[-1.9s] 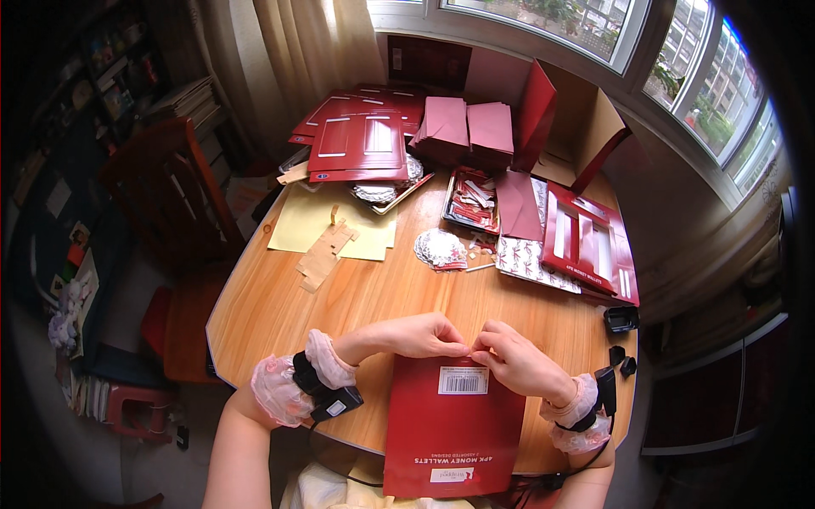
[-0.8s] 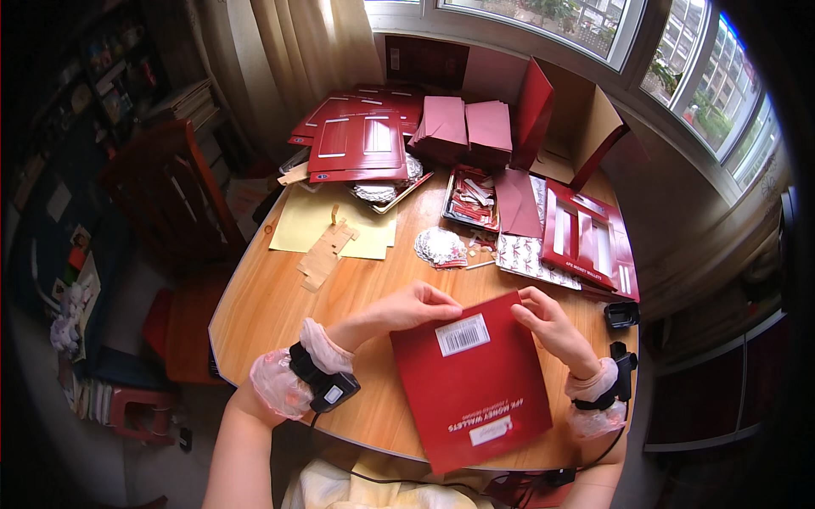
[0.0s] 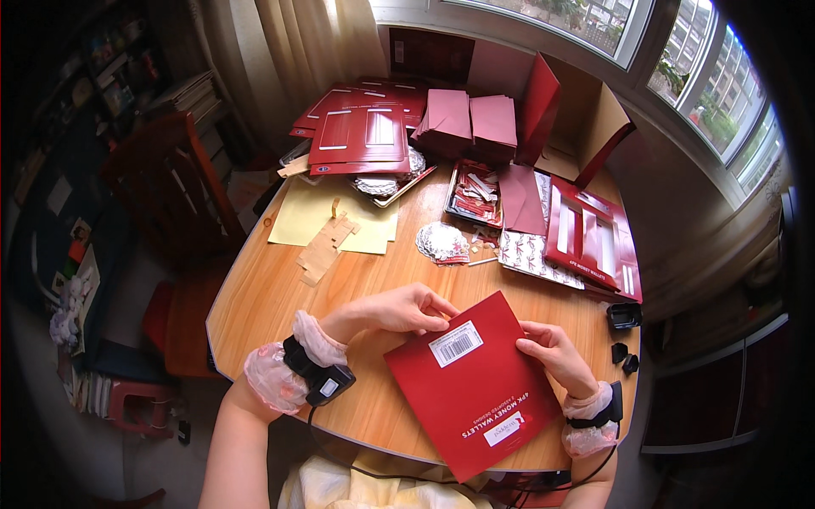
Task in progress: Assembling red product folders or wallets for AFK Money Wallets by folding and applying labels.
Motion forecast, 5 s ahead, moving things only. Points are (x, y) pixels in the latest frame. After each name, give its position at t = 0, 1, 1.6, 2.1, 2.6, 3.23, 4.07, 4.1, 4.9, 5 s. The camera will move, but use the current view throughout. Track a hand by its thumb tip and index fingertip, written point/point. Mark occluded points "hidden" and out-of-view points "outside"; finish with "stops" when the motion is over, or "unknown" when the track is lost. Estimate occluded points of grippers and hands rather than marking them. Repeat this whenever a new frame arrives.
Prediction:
right hand: (519, 341)/(507, 325) (519, 341)/(504, 325) (517, 342)/(504, 328) (516, 342)/(503, 328) (518, 340)/(504, 327) (518, 339)/(517, 333) stops

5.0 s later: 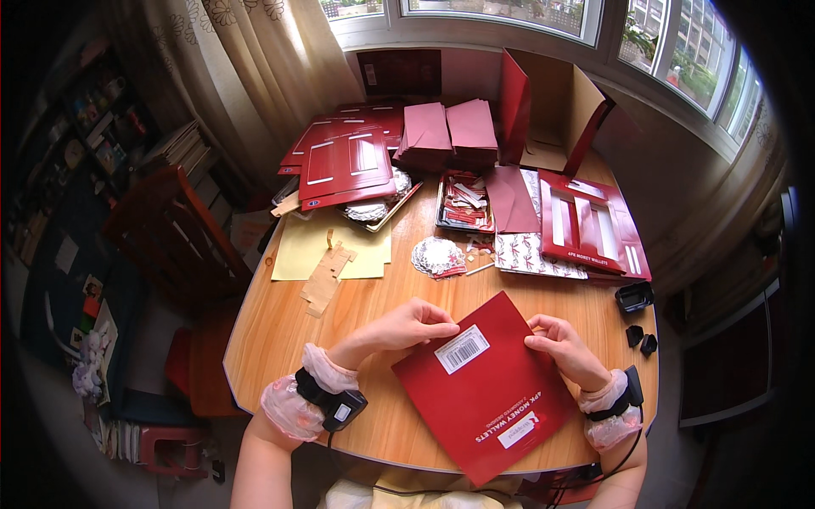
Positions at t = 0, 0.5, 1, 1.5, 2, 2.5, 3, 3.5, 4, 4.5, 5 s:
red cardboard money wallet sleeve: (485, 387) (491, 388) (491, 388) (489, 390) (491, 390) (489, 388) (487, 385) (497, 371) (512, 371) (509, 382) (512, 347)
left hand: (459, 326)/(457, 339) (456, 314)/(465, 315) (456, 320)/(458, 312) (454, 333)/(452, 316) (454, 330)/(450, 314) (451, 335)/(447, 315) (455, 317)/(448, 308) (446, 306)/(447, 298) (451, 322)/(460, 283) (454, 326)/(461, 306) (453, 317)/(457, 306)
right hand: (527, 340)/(523, 336) (529, 335)/(517, 326) (530, 334)/(518, 321) (527, 336)/(517, 324) (528, 335)/(518, 323) (528, 336)/(518, 322) (529, 332)/(520, 319) (544, 320)/(535, 305) (546, 316)/(530, 306) (534, 330)/(516, 324) (534, 338)/(512, 328)

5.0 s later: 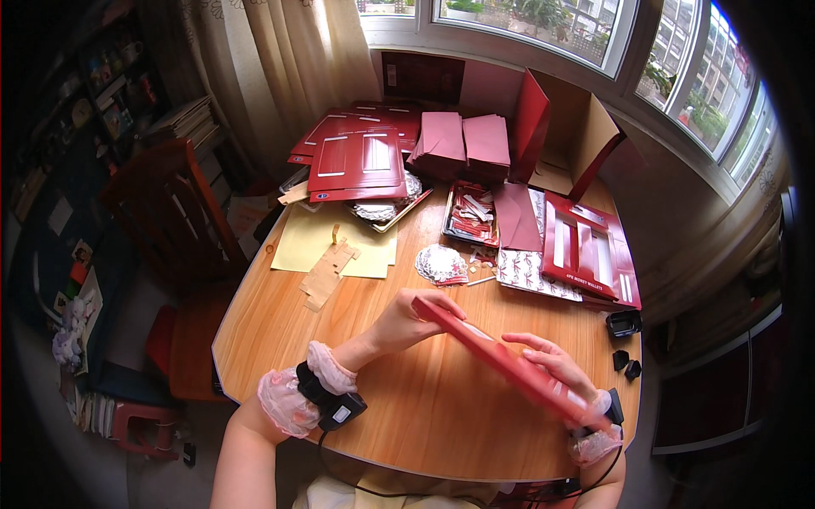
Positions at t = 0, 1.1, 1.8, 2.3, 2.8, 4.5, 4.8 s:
red cardboard money wallet sleeve: (507, 360) (511, 288) (492, 316) (491, 373) (489, 383) (482, 358) (483, 356)
left hand: (454, 326)/(459, 315) (459, 323)/(464, 317) (438, 287)/(454, 285) (457, 306)/(456, 299) (470, 334)/(466, 316) (456, 334)/(469, 334) (456, 329)/(468, 333)
right hand: (528, 353)/(508, 341) (548, 334)/(534, 330) (543, 344)/(532, 343) (540, 357)/(528, 350) (535, 355)/(523, 347) (483, 398)/(480, 380) (500, 379)/(511, 342)

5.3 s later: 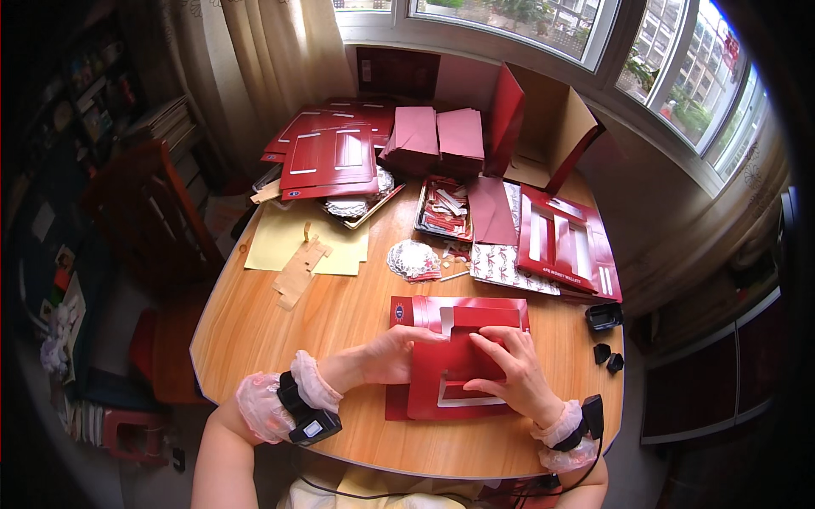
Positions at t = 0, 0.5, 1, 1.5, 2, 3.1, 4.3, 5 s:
red cardboard money wallet sleeve: (463, 356) (462, 355) (461, 355) (457, 358) (461, 358) (459, 367) (442, 379) (441, 378)
left hand: (437, 339)/(456, 339) (434, 332)/(448, 336) (430, 328)/(452, 341) (433, 336)/(453, 342) (433, 343)/(457, 349) (421, 311)/(423, 295) (431, 391)/(449, 368) (431, 385)/(453, 367)
right hand: (468, 386)/(478, 338) (482, 379)/(495, 330) (471, 380)/(485, 337) (465, 383)/(481, 344) (468, 380)/(486, 344) (477, 384)/(479, 356) (482, 394)/(477, 374) (479, 396)/(472, 379)

